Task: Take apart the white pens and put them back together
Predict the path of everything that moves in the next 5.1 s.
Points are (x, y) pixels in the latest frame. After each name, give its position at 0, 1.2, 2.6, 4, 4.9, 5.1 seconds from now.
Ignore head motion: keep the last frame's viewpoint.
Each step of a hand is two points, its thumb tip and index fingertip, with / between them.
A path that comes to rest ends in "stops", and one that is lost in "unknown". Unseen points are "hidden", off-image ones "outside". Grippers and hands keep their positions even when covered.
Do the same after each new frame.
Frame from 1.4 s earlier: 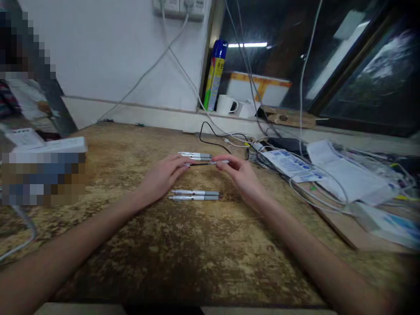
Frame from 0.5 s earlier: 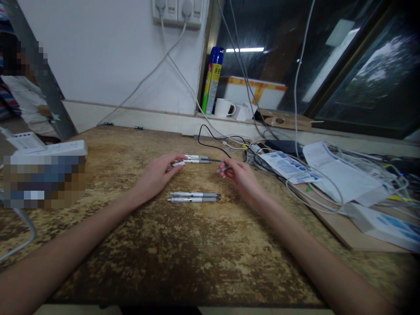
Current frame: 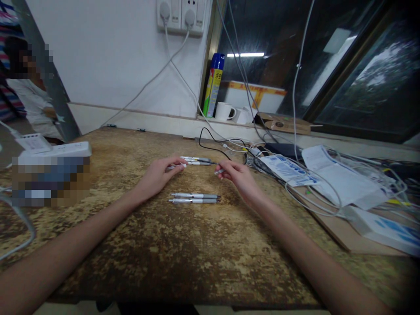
white pen with grey grip: (180, 166) (180, 166) (190, 174) (190, 176) (194, 184) (195, 183)
left hand: (185, 167)/(189, 167) (183, 167)/(186, 166) (191, 174)/(197, 176) (193, 178)/(197, 177) (201, 188)/(201, 186) (202, 186)/(202, 185)
right hand: (220, 161)/(216, 171) (218, 168)/(217, 166) (227, 157)/(227, 176) (216, 168)/(211, 168) (201, 178)/(201, 177) (206, 173)/(203, 175)

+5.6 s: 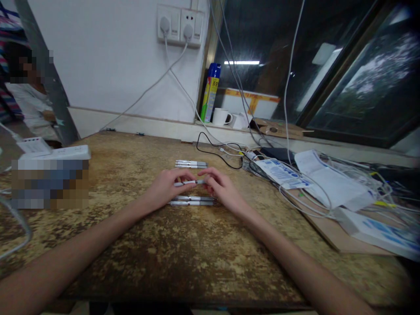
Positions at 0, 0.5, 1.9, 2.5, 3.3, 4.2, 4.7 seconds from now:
white pen with grey grip: (191, 182) (191, 182) (192, 179) (189, 169) (201, 173) (229, 173) (230, 172)
left hand: (197, 186)/(198, 184) (196, 185)/(197, 183) (195, 182)/(193, 188) (189, 170)/(186, 169) (198, 183)/(200, 189) (184, 176)/(184, 184) (185, 177)/(185, 185)
right hand: (204, 178)/(199, 178) (204, 178)/(199, 179) (208, 171)/(214, 187) (209, 170)/(214, 186) (208, 168)/(206, 168) (247, 150)/(245, 161) (248, 149)/(245, 158)

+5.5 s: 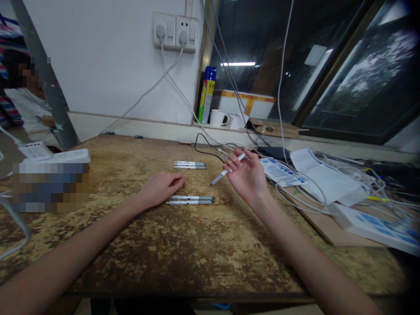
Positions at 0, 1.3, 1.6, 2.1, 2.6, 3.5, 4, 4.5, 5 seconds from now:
white pen with grey grip: (228, 170) (228, 170) (228, 169) (229, 168) (228, 169) (193, 180) (191, 193) stops
left hand: (185, 181)/(183, 188) (186, 184)/(183, 191) (186, 184)/(183, 191) (186, 184)/(183, 191) (186, 184)/(183, 191) (191, 178)/(189, 182) (178, 194)/(178, 192) (179, 186)/(177, 191) (176, 178)/(177, 169)
right hand: (245, 149)/(244, 153) (243, 149)/(243, 153) (243, 148)/(242, 153) (246, 147)/(243, 152) (244, 147)/(243, 152) (199, 183)/(197, 182) (206, 194)/(206, 196) (205, 185)/(210, 192) (213, 178)/(210, 171)

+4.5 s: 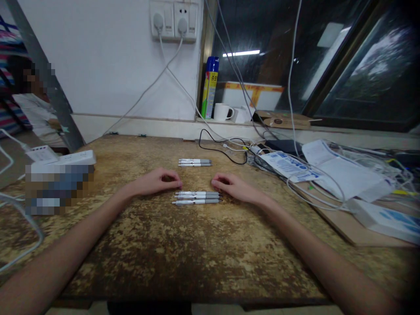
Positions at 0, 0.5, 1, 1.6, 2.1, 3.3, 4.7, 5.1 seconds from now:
white pen with grey grip: (195, 164) (195, 164) (192, 172) (192, 178) (192, 178) (193, 179) (185, 171) (186, 172)
left hand: (183, 185)/(182, 190) (180, 177)/(181, 168) (177, 177)/(180, 170) (188, 179)/(187, 185) (189, 178)/(188, 184) (190, 180)/(187, 186) (184, 173)/(197, 169) (187, 175)/(196, 172)
right hand: (211, 183)/(216, 191) (219, 175)/(216, 168) (208, 171)/(209, 171) (201, 178)/(203, 187) (197, 180)/(197, 178) (198, 181)/(196, 179) (214, 164)/(214, 164) (205, 170)/(205, 180)

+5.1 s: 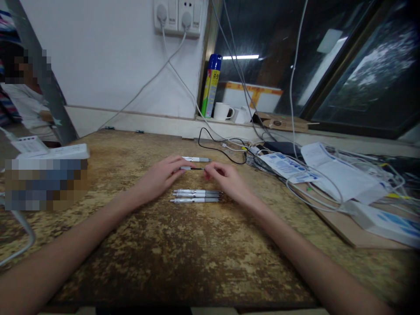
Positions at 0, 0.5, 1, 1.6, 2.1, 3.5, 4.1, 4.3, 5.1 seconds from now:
white pen with grey grip: (186, 168) (178, 161) (178, 162) (179, 165) (181, 167) (186, 170) (184, 168) (182, 166) (191, 171)
left hand: (187, 172)/(196, 168) (179, 162)/(183, 159) (180, 164)/(184, 163) (182, 167)/(186, 166) (184, 168)/(188, 167) (190, 172)/(195, 169) (189, 170)/(191, 168) (187, 168)/(189, 166) (193, 173)/(197, 170)
right hand: (205, 167)/(205, 177) (222, 153)/(219, 165) (214, 162)/(214, 162) (221, 155)/(222, 166) (226, 155)/(228, 168) (206, 167)/(206, 170) (212, 161)/(207, 168) (216, 161)/(212, 161) (201, 170)/(198, 168)

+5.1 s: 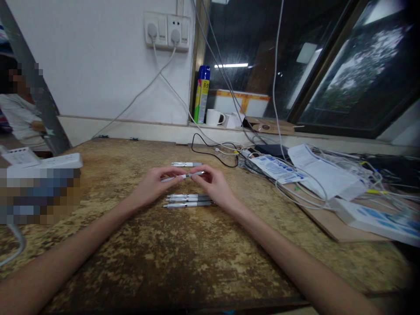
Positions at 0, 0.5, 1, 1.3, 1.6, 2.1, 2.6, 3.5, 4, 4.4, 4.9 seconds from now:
white pen with grey grip: (182, 177) (184, 180) (183, 179) (183, 179) (184, 180) (182, 178) (181, 180) (178, 172) (181, 173) (190, 172) (214, 163)
left hand: (185, 179)/(189, 176) (187, 182)/(191, 179) (185, 181)/(190, 178) (186, 181)/(190, 179) (185, 181)/(190, 179) (184, 180)/(187, 178) (185, 184)/(188, 181) (179, 166)/(181, 169) (185, 172)/(178, 189) (187, 176)/(190, 186) (182, 175)/(185, 182)
right hand: (192, 176)/(189, 174) (198, 170)/(193, 176) (197, 175)/(193, 175) (197, 175)/(193, 174) (195, 173)/(193, 176) (193, 175)/(199, 186) (193, 173)/(198, 189) (189, 178)/(192, 191) (187, 178)/(188, 177) (195, 168)/(198, 176) (225, 149)/(223, 154)

